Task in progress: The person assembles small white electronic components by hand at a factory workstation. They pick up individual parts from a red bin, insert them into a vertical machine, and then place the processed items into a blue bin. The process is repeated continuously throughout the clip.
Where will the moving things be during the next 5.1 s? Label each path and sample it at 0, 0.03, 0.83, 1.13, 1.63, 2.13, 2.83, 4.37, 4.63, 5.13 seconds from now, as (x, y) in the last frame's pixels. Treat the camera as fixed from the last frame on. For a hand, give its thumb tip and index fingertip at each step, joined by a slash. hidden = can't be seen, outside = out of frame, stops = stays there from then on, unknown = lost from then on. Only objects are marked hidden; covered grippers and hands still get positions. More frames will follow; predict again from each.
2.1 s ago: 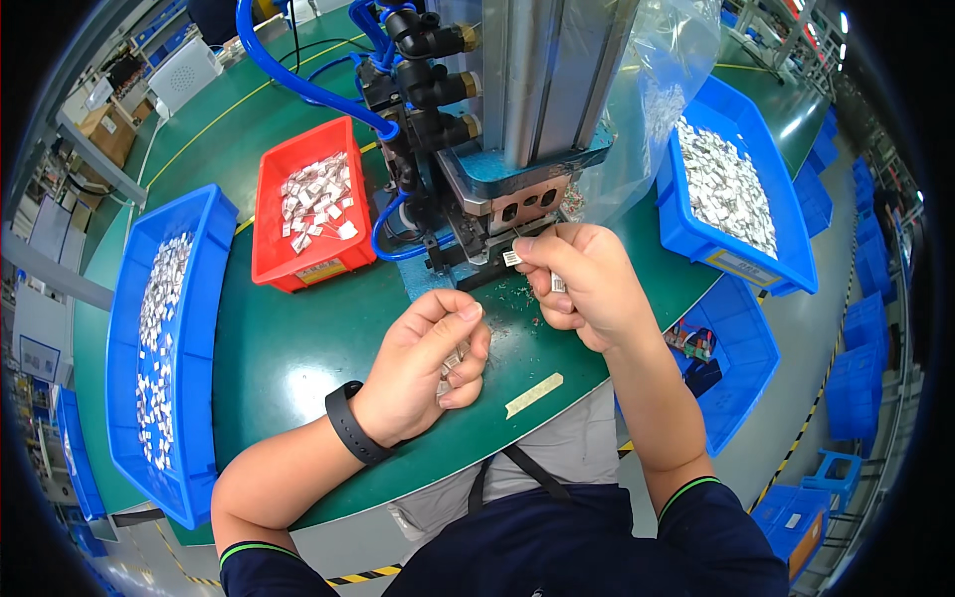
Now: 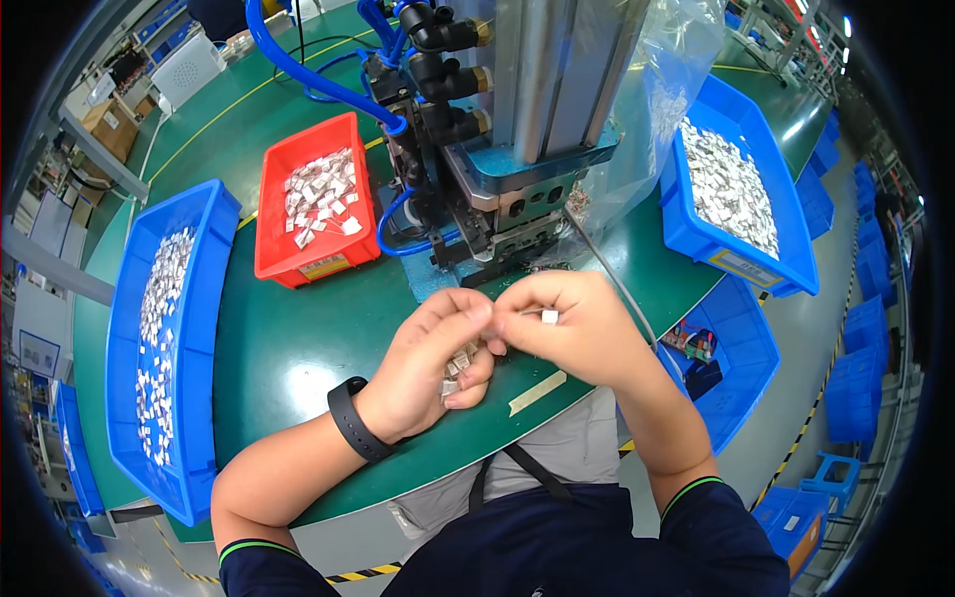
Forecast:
small white component with wire leads: hidden hidden (536, 250) (534, 249) (502, 317) hidden hidden hidden hidden hidden
small white component with wire leads: hidden hidden hidden hidden hidden hidden hidden (533, 274) (534, 254) (528, 252)
left hand: (476, 306)/(490, 309) (479, 311)/(490, 312) (476, 312)/(487, 306) (475, 313)/(486, 308) (478, 311)/(491, 307) (453, 291)/(486, 297) (448, 285)/(493, 304) (483, 317)/(490, 314) (483, 316)/(489, 317) unknown
right hand: (499, 325)/(495, 320) (502, 320)/(499, 318) (550, 243)/(558, 261) (549, 241)/(556, 260) (512, 309)/(520, 321) (511, 305)/(513, 309) (468, 362)/(471, 341) (539, 274)/(536, 296) (544, 252)/(536, 273) (540, 252)/(532, 273)

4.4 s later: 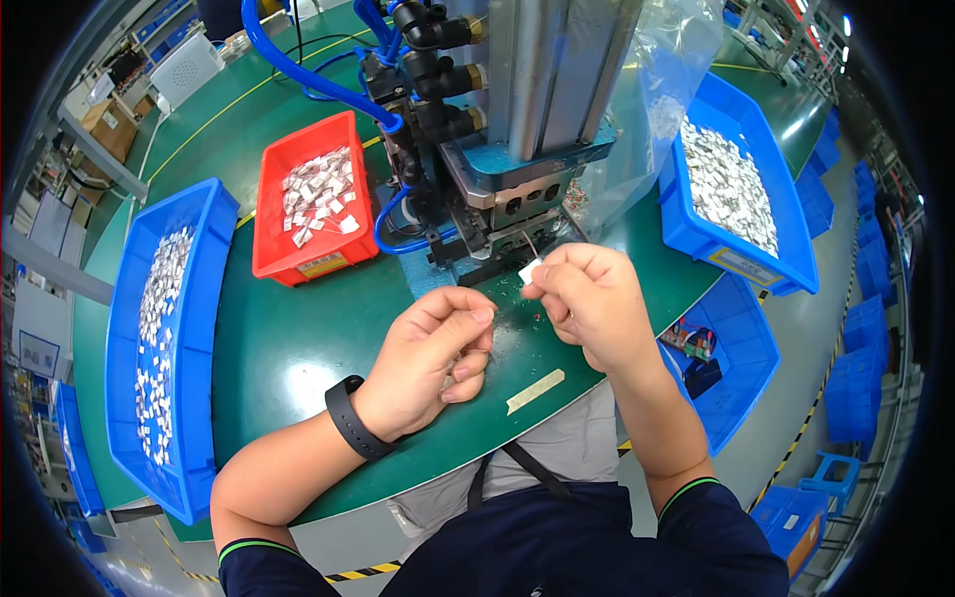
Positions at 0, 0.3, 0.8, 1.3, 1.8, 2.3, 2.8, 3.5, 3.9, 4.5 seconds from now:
small white component with wire leads: (531, 272) (532, 251) (526, 249) (498, 302) hidden hidden hidden hidden hidden hidden
small white component with wire leads: hidden hidden hidden hidden hidden hidden (491, 317) (525, 255) (521, 253) (528, 292)
right hand: (537, 271)/(534, 294) (542, 250)/(534, 270) (538, 250)/(530, 270) (503, 301)/(505, 318) (493, 321)/(499, 330) (500, 320)/(503, 324) (502, 315)/(502, 324) (540, 241)/(543, 261) (537, 239)/(539, 257) (526, 265)/(526, 277)

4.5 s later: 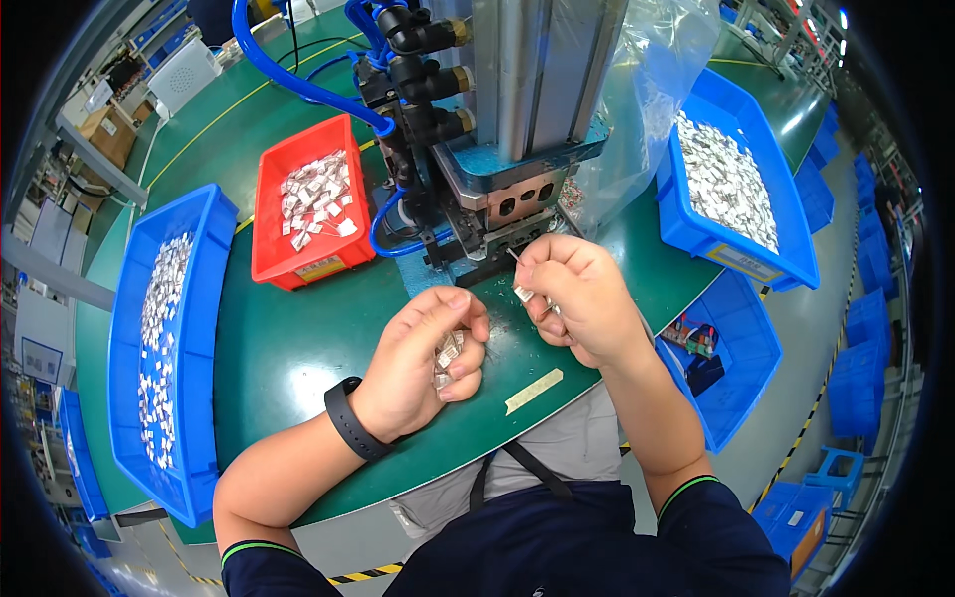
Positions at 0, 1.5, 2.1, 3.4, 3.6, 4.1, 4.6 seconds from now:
bunch of small white components: (448, 357) hidden hidden (441, 361) (446, 361) (447, 380) (442, 354)
small white component with wire leads: hidden (501, 298) (505, 255) hidden hidden hidden hidden
left hand: (454, 296)/(473, 313) (467, 310)/(478, 312) unknown
right hand: (522, 266)/(522, 277) (513, 286)/(513, 307) (519, 243)/(523, 268) (471, 346)/(470, 336) (479, 352)/(479, 346) (511, 301)/(510, 308) (506, 303)/(517, 312)

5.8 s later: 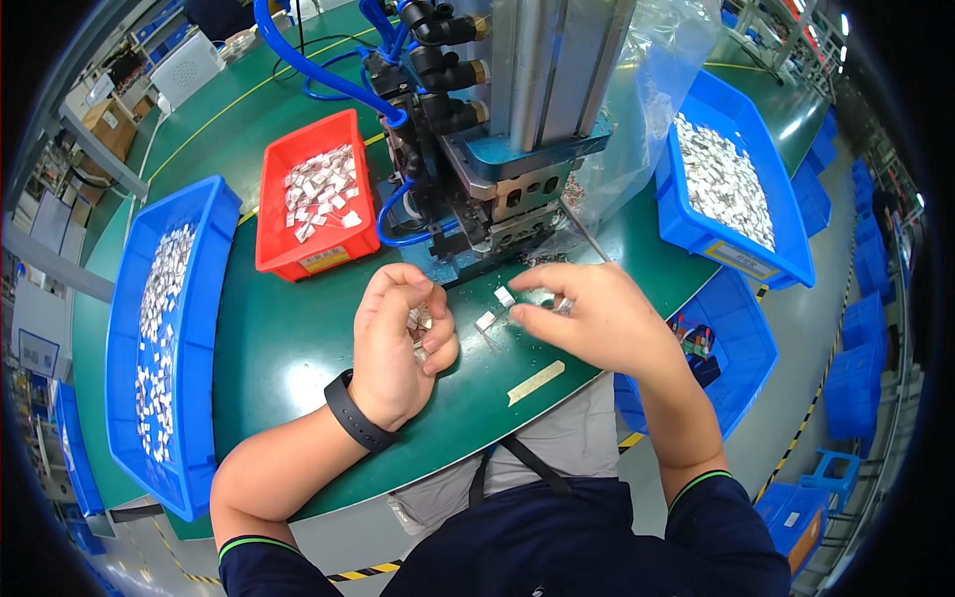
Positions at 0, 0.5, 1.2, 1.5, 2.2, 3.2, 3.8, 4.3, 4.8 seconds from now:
bunch of small white components: (419, 331) (423, 331) hidden hidden (452, 345) (453, 349) (456, 366) (454, 338) hidden
small white component with wire leads: (504, 297) (505, 301) (500, 296) (496, 301) (542, 237) hidden hidden hidden hidden
small white component with wire leads: hidden hidden hidden hidden hidden hidden (471, 332) (474, 328) (494, 306)
left hand: (421, 282)/(419, 283) (426, 284)/(423, 282) (480, 309)/(487, 305) (468, 299)/(473, 307) (457, 294)/(478, 310) (464, 327)/(477, 294) (473, 355)/(470, 289) (495, 336)/(476, 285) (484, 315)/(493, 296)
right hand: (528, 311)/(525, 287) (512, 309)/(522, 296) (504, 294)/(512, 293) (494, 313)/(498, 317) (547, 235)/(550, 255) (537, 251)/(531, 263) (517, 284)/(520, 295) (493, 321)/(500, 329) (506, 314)/(517, 329)

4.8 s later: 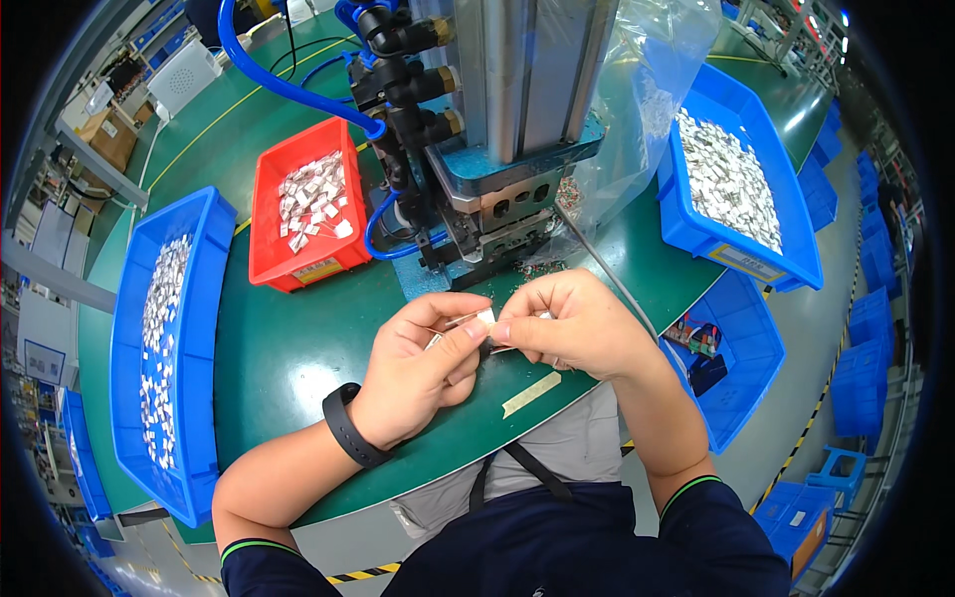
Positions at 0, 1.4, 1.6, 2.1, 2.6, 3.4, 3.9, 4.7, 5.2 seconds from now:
bunch of small white components: hidden (446, 362) (445, 364) hidden hidden (430, 354) (425, 354) (436, 353) (443, 353)
small white component with wire leads: hidden hidden hidden hidden hidden (478, 340) (496, 329) (490, 320) (528, 282)
small white component with wire leads: (486, 318) (531, 243) (529, 252) (493, 329) (497, 342) hidden hidden hidden hidden
left hand: (475, 327)/(485, 308) (457, 309)/(474, 307) (459, 312)/(476, 308) (471, 319)/(482, 313) (474, 328)/(484, 320) (422, 291)/(447, 297) (430, 299)/(448, 300) (464, 313)/(471, 321) (452, 304)/(471, 304)
right hand: (498, 327)/(510, 341) (532, 244)/(535, 265) (532, 258)/(535, 274) (498, 334)/(499, 344) (508, 338)/(520, 351) (502, 347)/(506, 336) (507, 330)/(515, 321) (493, 327)/(499, 325) (529, 273)/(539, 292)

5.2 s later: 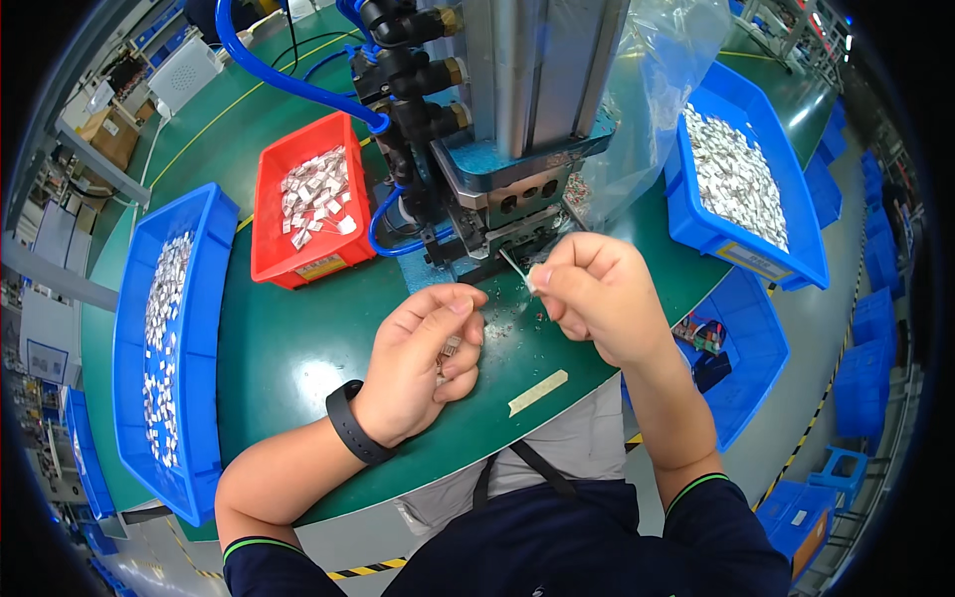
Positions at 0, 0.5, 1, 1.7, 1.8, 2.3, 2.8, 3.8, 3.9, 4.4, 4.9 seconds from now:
bunch of small white components: (448, 351) (446, 355) (448, 356) (448, 357) (448, 357) (448, 358) hidden (442, 373) (442, 372) (443, 372) (437, 361)
small white component with wire leads: (534, 279) (531, 244) (532, 245) (482, 305) hidden hidden hidden hidden hidden hidden hidden
small white component with wire leads: hidden hidden hidden hidden hidden hidden (477, 345) (512, 256) (511, 256) (511, 285) hidden
left hand: (457, 301)/(476, 301) (461, 305)/(478, 303) (463, 306)/(480, 301) (466, 306)/(481, 303) (463, 305)/(479, 301) (435, 286)/(463, 269) (469, 310)/(478, 311) (460, 304)/(477, 311) (460, 304)/(477, 311) (457, 304)/(473, 310) (433, 284)/(470, 286)
right hand: (535, 270)/(546, 289) (537, 235)/(549, 260) (538, 241)/(549, 262) (492, 307)/(500, 316) (491, 306)/(499, 317) (469, 330)/(477, 339) (486, 339)/(491, 338) (523, 237)/(535, 261) (524, 236)/(535, 261) (518, 269)/(515, 273) (489, 304)/(493, 313)

